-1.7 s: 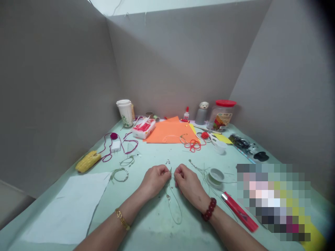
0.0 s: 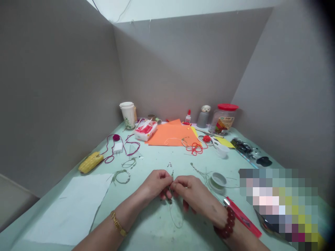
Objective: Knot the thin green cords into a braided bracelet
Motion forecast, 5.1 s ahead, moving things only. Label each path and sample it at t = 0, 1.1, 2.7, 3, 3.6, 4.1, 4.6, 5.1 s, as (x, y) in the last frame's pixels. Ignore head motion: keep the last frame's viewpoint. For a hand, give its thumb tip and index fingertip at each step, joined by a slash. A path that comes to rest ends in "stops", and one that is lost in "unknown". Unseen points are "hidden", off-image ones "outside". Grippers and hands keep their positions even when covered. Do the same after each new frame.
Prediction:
thin green cord bracelet: (172, 195) (173, 184) (174, 193) (172, 192) (172, 195) stops
left hand: (176, 179)/(172, 183) (171, 177)/(169, 181) (176, 179)/(172, 182) (176, 176)/(171, 181) (175, 176)/(171, 180) (179, 180)/(176, 186) (177, 183)/(176, 189) (173, 176)/(167, 181)
right hand: (176, 185)/(175, 194) (192, 197)/(195, 212) (197, 243)/(188, 226) (175, 184)/(177, 185) (175, 194)/(176, 200) (176, 179)/(177, 184) (173, 181)/(174, 181) (173, 179)/(177, 183)

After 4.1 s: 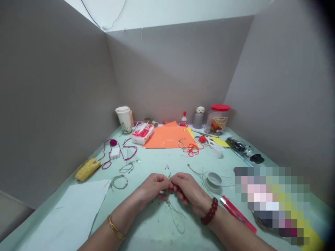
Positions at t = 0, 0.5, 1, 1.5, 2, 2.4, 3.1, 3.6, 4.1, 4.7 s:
left hand: (175, 182)/(173, 188) (174, 185)/(173, 191) (169, 178)/(164, 184) (168, 179)/(168, 185) (171, 176)/(169, 183) (169, 177)/(168, 184) (172, 180)/(168, 182) (171, 180)/(168, 182) (169, 180)/(167, 182) (172, 181)/(169, 184)

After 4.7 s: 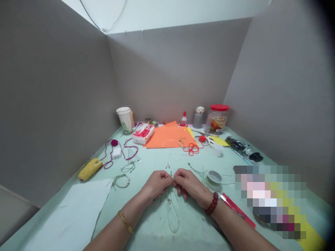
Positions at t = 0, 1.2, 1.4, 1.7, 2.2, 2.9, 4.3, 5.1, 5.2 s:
left hand: (174, 180)/(170, 183) (172, 181)/(168, 182) (173, 182)/(168, 182) (172, 179)/(169, 180) (175, 180)/(169, 182) (176, 181)/(170, 184) (164, 179)/(169, 182) (169, 179)/(172, 185) (169, 179)/(172, 184)
right hand: (175, 179)/(175, 182) (177, 172)/(180, 179) (174, 175)/(177, 182) (175, 176)/(176, 182) (173, 176)/(177, 182) (178, 169)/(180, 174) (173, 177)/(177, 180) (175, 174)/(177, 180) (176, 176)/(179, 179)

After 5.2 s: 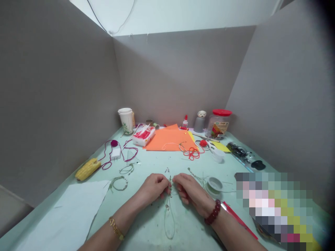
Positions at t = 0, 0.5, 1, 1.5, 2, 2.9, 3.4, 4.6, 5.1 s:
left hand: (168, 183)/(171, 188) (171, 186)/(169, 189) (172, 185)/(169, 188) (171, 185)/(168, 189) (172, 183)/(168, 188) (172, 185)/(170, 188) (175, 190)/(171, 192) stops
right hand: (175, 180)/(178, 184) (179, 180)/(178, 180) (176, 184)/(177, 187) (173, 184)/(175, 185) (171, 183)/(172, 182) (178, 175)/(180, 177) (177, 180)/(178, 182) (182, 174)/(177, 174) (174, 181)/(176, 188)

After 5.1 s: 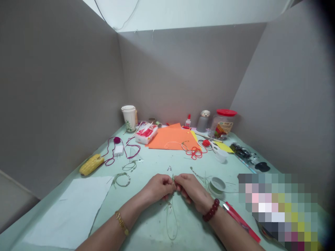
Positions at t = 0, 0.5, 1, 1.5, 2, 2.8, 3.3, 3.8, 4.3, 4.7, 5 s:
left hand: (175, 188)/(174, 190) (172, 184)/(171, 182) (177, 186)/(175, 190) (169, 178)/(169, 182) (173, 179)/(170, 182) (171, 180)/(170, 182) stops

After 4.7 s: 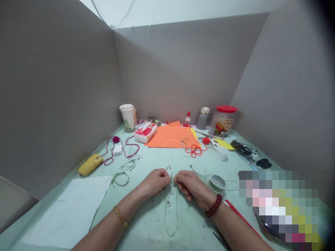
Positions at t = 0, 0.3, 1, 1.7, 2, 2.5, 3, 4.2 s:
left hand: (170, 180)/(167, 181) (171, 180)/(168, 182) (161, 175)/(160, 179) (167, 181)/(170, 182) (174, 177)/(172, 185) (172, 181)/(171, 183) stops
right hand: (177, 180)/(179, 183) (175, 179)/(180, 183) (176, 182)/(180, 184) (177, 179)/(180, 184) (177, 181)/(179, 185) (178, 181)/(178, 185) (187, 171)/(183, 176) (176, 179)/(176, 183)

